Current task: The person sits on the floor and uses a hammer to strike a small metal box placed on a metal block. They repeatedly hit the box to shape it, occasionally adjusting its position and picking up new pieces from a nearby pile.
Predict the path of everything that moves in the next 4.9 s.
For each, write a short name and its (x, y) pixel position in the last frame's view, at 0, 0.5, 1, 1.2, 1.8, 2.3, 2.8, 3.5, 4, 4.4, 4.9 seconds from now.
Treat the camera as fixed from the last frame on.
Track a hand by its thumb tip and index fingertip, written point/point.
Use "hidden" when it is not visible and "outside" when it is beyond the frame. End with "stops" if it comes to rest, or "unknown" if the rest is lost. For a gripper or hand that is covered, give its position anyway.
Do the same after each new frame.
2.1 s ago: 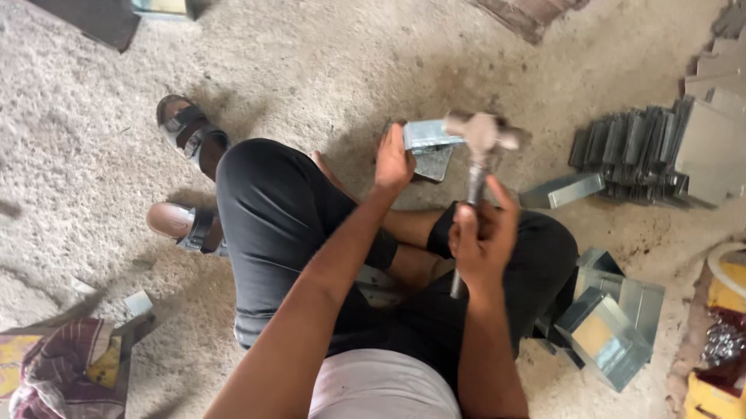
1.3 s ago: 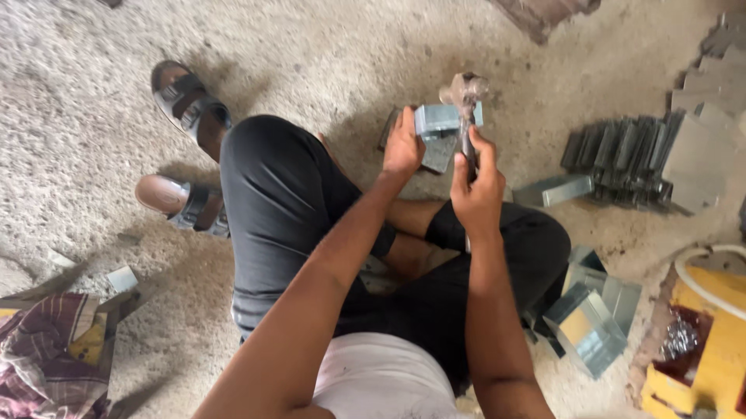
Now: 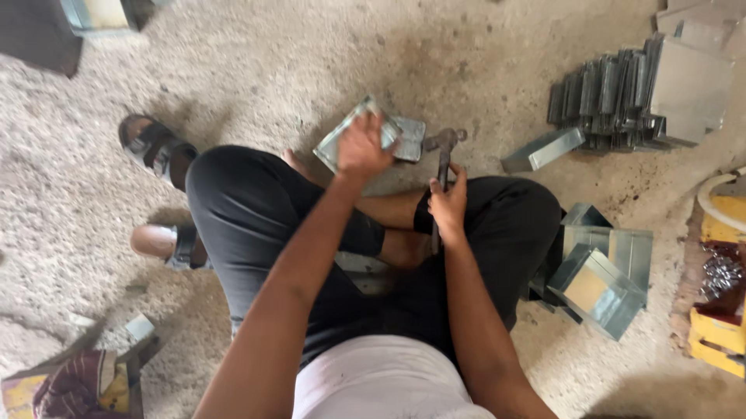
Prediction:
ball-peen hammer: (443, 172) (459, 156) (439, 184) (473, 175) (448, 190) (446, 187) (423, 153) (415, 153) (430, 169) (422, 174) (413, 156)
small sheet-metal box: (354, 137) (371, 130) (413, 116) (408, 116) (355, 115) (361, 158) (364, 165) (368, 150) (364, 149) (359, 135) (400, 115)
left hand: (390, 145)/(377, 119) (396, 110)/(390, 110) (375, 110)/(378, 127) (369, 115)/(376, 130) (389, 134)/(383, 107) (370, 135)/(380, 115) (362, 135)/(381, 117) (364, 132)/(384, 115) (370, 129)/(373, 85) (333, 121)/(333, 80) (426, 123)/(432, 98)
right hand: (432, 179)/(448, 165) (449, 171)/(470, 154) (432, 212)/(446, 189) (449, 211)/(473, 191) (440, 205)/(449, 189) (432, 199)/(447, 179) (421, 169)/(426, 149) (417, 167)/(419, 145) (424, 179)/(431, 170) (415, 179)/(423, 162) (409, 164)/(409, 167)

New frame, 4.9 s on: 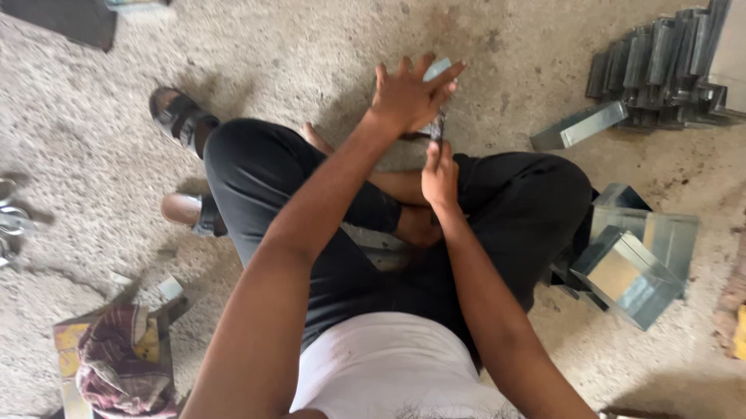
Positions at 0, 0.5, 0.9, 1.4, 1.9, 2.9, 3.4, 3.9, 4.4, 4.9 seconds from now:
ball-peen hammer: (438, 134) (436, 145) (432, 140) (422, 143) (417, 153) (460, 154) (475, 140) (469, 141) (491, 103) (462, 106)
small sheet-metal box: (422, 88) (419, 99) (419, 90) (423, 90) (422, 98) (392, 136) (386, 149) (391, 108) stops
left hand: (450, 97)/(459, 69) (452, 99)/(461, 71) (453, 97)/(462, 66) (457, 106)/(465, 74) (460, 110)/(465, 79) (368, 123)/(358, 89) (410, 158)/(420, 137) (410, 113)/(431, 90) (414, 102)/(414, 93) (412, 102)/(412, 93)
right hand: (433, 142)/(435, 146) (434, 140)/(432, 154) (427, 142)/(430, 146) (421, 150)/(423, 152) (416, 157)/(421, 162) (459, 153)/(449, 169) (474, 151)/(459, 165) (466, 151)/(454, 155) (486, 120)/(486, 106) (459, 113)/(460, 114)

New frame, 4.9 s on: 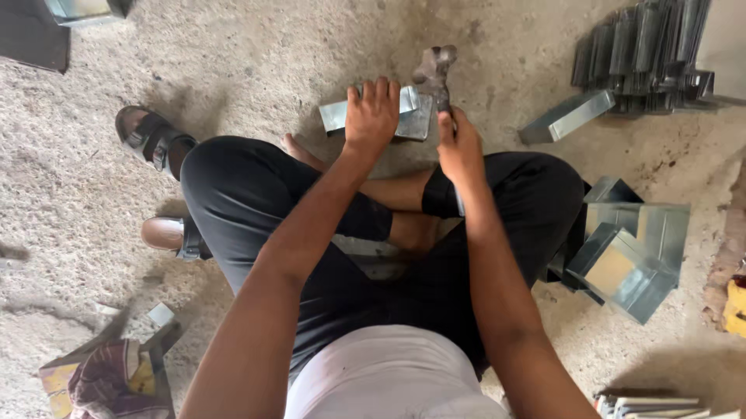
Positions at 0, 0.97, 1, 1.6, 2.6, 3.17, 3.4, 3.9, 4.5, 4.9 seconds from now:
ball-peen hammer: (443, 102) (386, 129) (391, 128) (383, 131) (435, 167) (453, 168) (454, 159) (498, 149) (462, 191) (534, 206)
small sheet-metal box: (368, 109) (405, 91) (407, 94) (409, 91) (376, 131) (370, 131) (368, 133) (383, 111) (380, 111) (421, 97)
left hand: (390, 98)/(388, 88) (380, 122)/(371, 95) (380, 122)/(370, 94) (385, 125)/(374, 95) (357, 107)/(337, 77) (349, 106)/(338, 90) (391, 119)/(369, 93) (404, 100)/(390, 95) (401, 84)/(389, 99) (380, 97)/(384, 116)
right hand: (440, 110)/(440, 109) (390, 150)/(396, 111) (389, 148)/(393, 109) (388, 158)/(388, 126) (425, 174)/(442, 150) (444, 172)/(455, 149) (448, 171)/(462, 150) (475, 173)/(513, 147) (451, 195)/(470, 167) (480, 251)/(536, 230)

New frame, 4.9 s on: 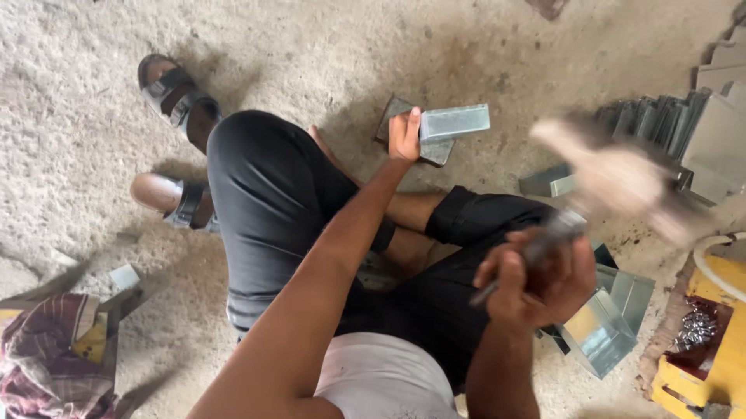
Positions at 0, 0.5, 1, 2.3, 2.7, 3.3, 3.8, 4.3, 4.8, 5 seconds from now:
ball-peen hammer: (571, 219) (462, 183) (462, 191) (456, 167) (447, 178) (445, 180) (428, 175) (434, 181) (434, 175) (447, 178)
small sheet-metal box: (452, 122) (452, 110) (396, 114) (376, 131) (346, 102) (283, 77) outside outside stops
small sheet-metal box: (598, 334) (598, 334) (598, 334) (598, 334) (598, 334) (598, 334) (598, 334) (606, 321) (464, 103) (421, 118)
left hand: (416, 113)/(413, 132) (411, 103)/(411, 121) (430, 144)/(426, 135) (418, 131)/(407, 98) (359, 103)/(349, 91) (293, 68)/(290, 61) outside (567, 312)/(584, 315) (439, 135)/(441, 131) (399, 156)/(401, 146)
right hand: (514, 253)/(570, 239) (454, 226)/(472, 201) (447, 205)/(466, 180) (446, 174)/(457, 165) (436, 183)/(444, 173) (431, 185)/(444, 174) (409, 188)/(435, 177) (422, 185)/(432, 172) (428, 176)/(430, 168) (436, 178)/(447, 167)

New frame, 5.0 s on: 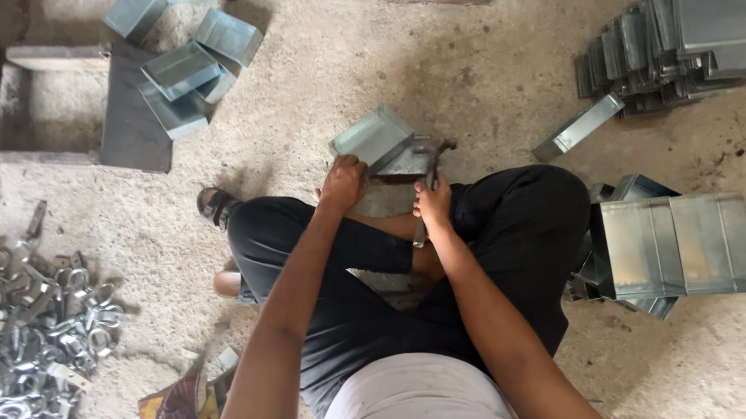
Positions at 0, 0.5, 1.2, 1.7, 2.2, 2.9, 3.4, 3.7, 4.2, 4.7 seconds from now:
ball-peen hammer: (429, 182) (428, 177) (424, 138) (426, 158) (414, 165) (401, 169) (406, 174) (424, 172) stops
small sheet-metal box: (372, 140) (379, 158) (385, 167) (383, 165) (362, 128) (376, 128) (379, 124) (351, 139) (375, 158) (391, 169)
left hand: (367, 178)/(367, 169) (370, 148)/(372, 129) (375, 149)/(390, 137) (364, 153)/(360, 119) (361, 126)/(367, 88) (394, 120)/(396, 102) (388, 126)/(388, 109) (333, 127)/(330, 103) (369, 150)/(371, 132) (373, 151)/(393, 135)
right hand: (417, 185)/(426, 171) (419, 191)/(431, 165) (428, 173)/(436, 142) (420, 182)/(432, 154) (414, 187)/(426, 161) (397, 176)/(402, 161) (404, 182)/(409, 171) (420, 187)/(434, 173) (414, 181)/(432, 165) (422, 183)/(428, 163)

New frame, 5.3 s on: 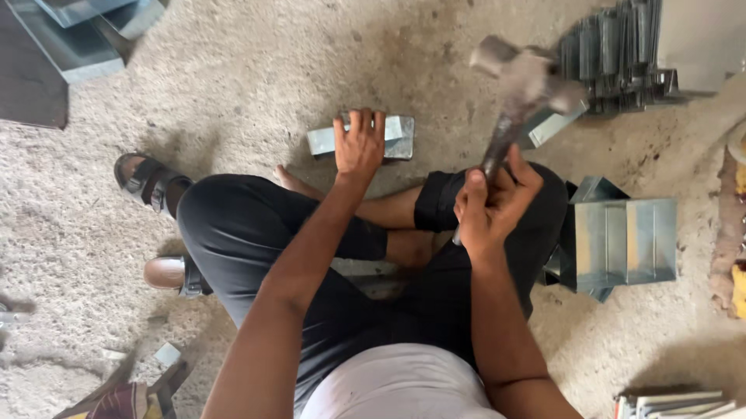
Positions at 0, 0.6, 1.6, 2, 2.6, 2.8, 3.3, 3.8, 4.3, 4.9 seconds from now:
ball-peen hammer: (507, 128) (445, 119) (446, 158) (346, 163) (400, 149) (418, 139) (423, 170) (393, 207) stops
small sheet-metal box: (354, 135) (345, 140) (386, 125) (390, 131) (342, 138) (346, 140) (345, 143) (343, 157) (329, 161) (328, 166)
left hand: (375, 132)/(374, 121) (360, 135)/(357, 120) (363, 148)/(347, 121) (366, 150)/(365, 129) (361, 135)/(361, 117) (363, 133)/(363, 121) (362, 133)/(359, 114) (361, 163)/(361, 124) (341, 177)/(338, 131) (335, 179)/(333, 134)
right hand: (472, 183)/(506, 159) (438, 163)/(454, 144) (442, 204)/(467, 173) (384, 183)/(387, 151) (418, 188)/(436, 150) (423, 176)/(438, 142) (417, 180)/(426, 158) (393, 199)/(400, 186) outside (714, 72)/(642, 76)

